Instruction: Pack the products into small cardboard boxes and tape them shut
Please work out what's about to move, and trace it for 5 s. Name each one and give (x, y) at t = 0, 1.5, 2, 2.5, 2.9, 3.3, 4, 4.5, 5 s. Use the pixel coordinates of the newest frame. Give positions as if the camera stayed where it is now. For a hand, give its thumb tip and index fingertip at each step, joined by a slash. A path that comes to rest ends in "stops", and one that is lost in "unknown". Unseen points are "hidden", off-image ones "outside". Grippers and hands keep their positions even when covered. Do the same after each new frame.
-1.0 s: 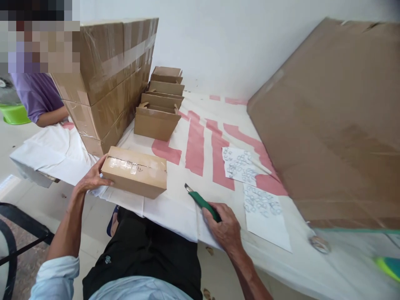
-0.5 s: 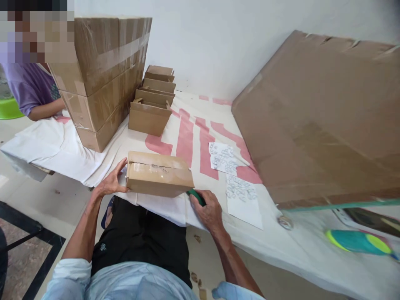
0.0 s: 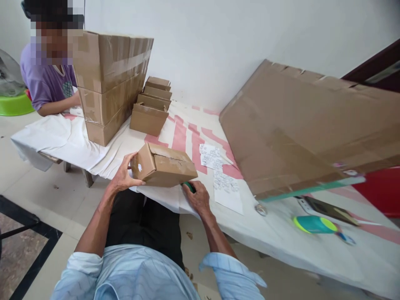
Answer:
small cardboard box: (162, 165) (161, 163) (161, 164) (160, 169) (161, 173) (161, 174) (161, 173) (164, 167) (165, 166)
left hand: (146, 185)/(138, 153) (166, 188)/(159, 156) (167, 189)/(160, 156) (166, 190)/(162, 155) (166, 191)/(162, 157) (165, 191)/(161, 155) (166, 191)/(163, 157) (166, 190)/(163, 157) (166, 187)/(164, 156)
right hand: (184, 184)/(185, 184) (164, 168)/(160, 169) (166, 168)/(163, 170) (165, 167)/(160, 167) (163, 165)/(159, 167) (162, 167)/(158, 169) (164, 170)/(162, 174) (172, 169)/(175, 180) (171, 169)/(170, 177)

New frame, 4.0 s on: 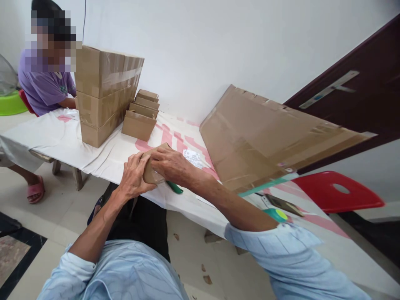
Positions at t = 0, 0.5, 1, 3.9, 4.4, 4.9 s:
small cardboard box: (151, 169) (153, 164) (154, 163) hidden (145, 155) (157, 156)
right hand: (153, 166)/(152, 170) (160, 164)/(162, 174) (159, 165)/(158, 172) (220, 187)/(213, 187) (225, 186)/(220, 186) (180, 150)/(177, 150)

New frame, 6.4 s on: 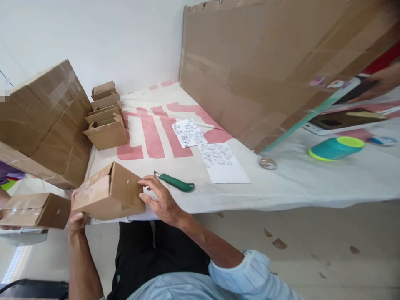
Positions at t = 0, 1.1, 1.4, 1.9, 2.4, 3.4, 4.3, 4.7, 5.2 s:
small cardboard box: (109, 193) (132, 206) (130, 214) (129, 222) (130, 219) (130, 211) (127, 216) (128, 211) (129, 212)
green utility knife: (175, 182) (173, 173) (126, 198) (105, 213) (108, 209) (181, 185) hidden hidden (187, 221)
left hand: (82, 212)/(80, 190) (112, 214)/(107, 204) (113, 216)/(108, 199) (114, 216)/(109, 199) (112, 216)/(109, 198) (112, 215)/(102, 185) (105, 217)/(100, 184) (118, 223)/(100, 182) (118, 226)/(99, 183)
right hand: (142, 193)/(138, 185) (181, 176)/(177, 174) (138, 187)/(140, 185) (118, 196)/(122, 195) (115, 193)/(125, 190) (185, 186)/(180, 180) (160, 200)/(161, 205) (159, 207)/(159, 206) (164, 169)/(158, 163)

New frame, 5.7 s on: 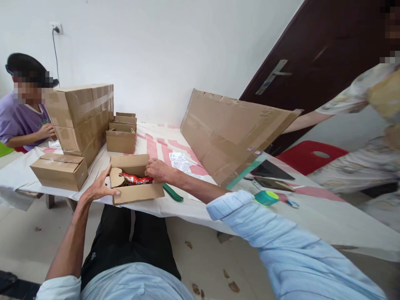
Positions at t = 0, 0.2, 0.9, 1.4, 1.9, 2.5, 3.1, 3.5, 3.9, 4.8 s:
small cardboard box: (136, 181) (136, 181) (137, 180) (140, 180) (143, 180) (143, 180) (143, 180) (143, 180) (143, 180) (144, 164)
red snack packet: (136, 179) (136, 179) (139, 169) (141, 148) (140, 152) (130, 148) (132, 128) (135, 128) (133, 139) (116, 134)
left hand: (120, 190)/(112, 161) (120, 191)/(113, 162) (121, 190)/(115, 163) (121, 167)/(114, 151) (127, 158)/(124, 152) (120, 150)/(117, 148) (116, 134)/(113, 130) (118, 134)/(116, 127) (121, 143)/(118, 138) (110, 141)/(104, 140)
right hand: (153, 178)/(150, 179) (151, 179)/(151, 182) (150, 160)/(148, 163) (157, 139)/(157, 141) (150, 149)/(149, 151) (140, 147)/(140, 150) (149, 127)/(147, 128) (153, 128)/(151, 130) (144, 138)/(148, 143) (154, 158)/(153, 158)

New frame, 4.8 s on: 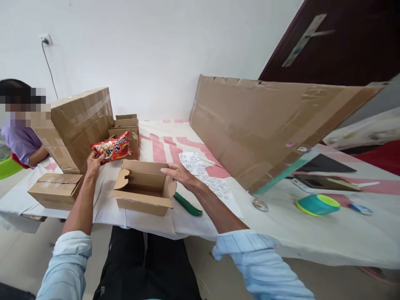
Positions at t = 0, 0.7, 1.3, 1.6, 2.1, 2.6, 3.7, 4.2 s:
small cardboard box: (144, 188) (142, 187) (136, 176) (126, 165) (122, 161) (123, 153) (129, 146) (129, 146)
green utility knife: (187, 205) (187, 205) (187, 205) (187, 205) (187, 205) (179, 199) (180, 203) (180, 204)
red snack packet: (112, 148) (123, 152) (125, 153) (125, 148) hidden hidden hidden hidden
left hand: (108, 155)/(103, 153) (119, 156)/(114, 155) (116, 156)/(111, 156) (101, 173)/(100, 175) (128, 174)/(126, 179) (129, 162)/(126, 169) (156, 176)/(155, 172) (152, 211)/(152, 202)
right hand: (158, 171)/(158, 170) (159, 177)/(158, 178) (153, 166)/(159, 168) (141, 155)/(146, 157) (145, 149)/(144, 149) (176, 203)/(174, 194) (178, 205)/(174, 196) (179, 206)/(174, 197)

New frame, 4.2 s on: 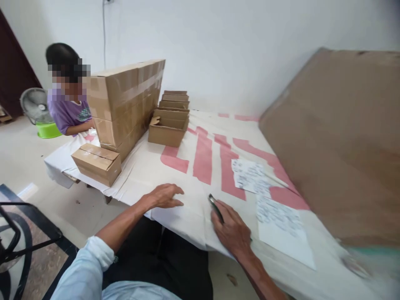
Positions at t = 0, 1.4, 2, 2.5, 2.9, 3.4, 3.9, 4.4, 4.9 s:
small cardboard box: (97, 163) (127, 167) (170, 189) (174, 191) (176, 193) (173, 199) (175, 199) (176, 188) (166, 181)
green utility knife: (216, 209) (216, 206) (218, 210) (219, 212) (225, 220) stops
left hand: (181, 205)/(183, 196) (114, 177)/(113, 157) (142, 206)/(143, 175) (152, 212)/(147, 179) (157, 213)/(154, 180) (166, 215)/(164, 179) (168, 216)/(166, 179) (161, 207)/(155, 175) (151, 200)/(143, 170)
right hand: (214, 211)/(211, 199) (217, 209)/(215, 202) (218, 209)/(217, 202) (216, 210)/(217, 205) (215, 196)/(211, 187) (168, 187)/(167, 189) (168, 184)/(170, 190) (221, 156)/(224, 161) (313, 226)/(309, 229)

